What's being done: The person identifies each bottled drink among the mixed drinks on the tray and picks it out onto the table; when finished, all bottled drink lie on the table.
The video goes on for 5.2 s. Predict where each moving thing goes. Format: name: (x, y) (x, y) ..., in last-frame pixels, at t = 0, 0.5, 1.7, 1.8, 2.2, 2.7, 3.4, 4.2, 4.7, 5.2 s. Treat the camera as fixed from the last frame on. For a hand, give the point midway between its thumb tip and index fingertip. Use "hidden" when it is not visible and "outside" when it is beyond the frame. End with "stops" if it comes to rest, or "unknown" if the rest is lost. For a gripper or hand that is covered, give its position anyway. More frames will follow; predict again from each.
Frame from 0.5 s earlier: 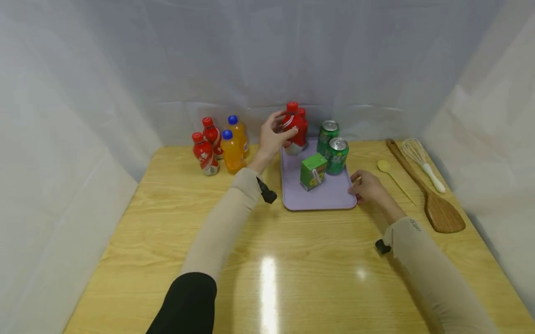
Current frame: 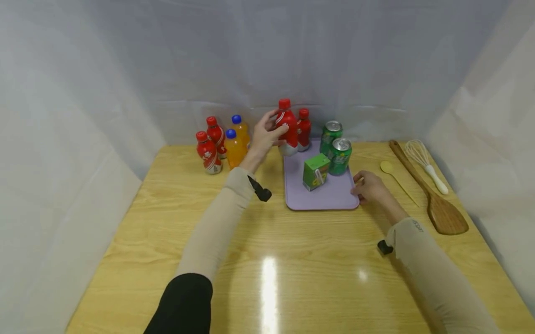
red drink bottle with red cap: (286, 127) (269, 132) (264, 147) stops
left hand: (277, 118) (263, 124) (259, 140) (259, 141) (258, 141) (257, 127) (293, 115) (296, 122) (298, 129) (298, 131)

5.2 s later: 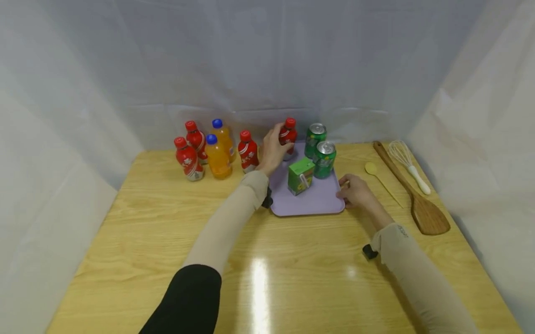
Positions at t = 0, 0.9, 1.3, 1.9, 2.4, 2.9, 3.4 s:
red drink bottle with red cap: (288, 138) (292, 129) (291, 128) (282, 131) (267, 140) (242, 152) (224, 162)
left hand: (282, 134) (285, 126) (282, 124) (273, 126) (258, 134) (235, 146) (219, 155)

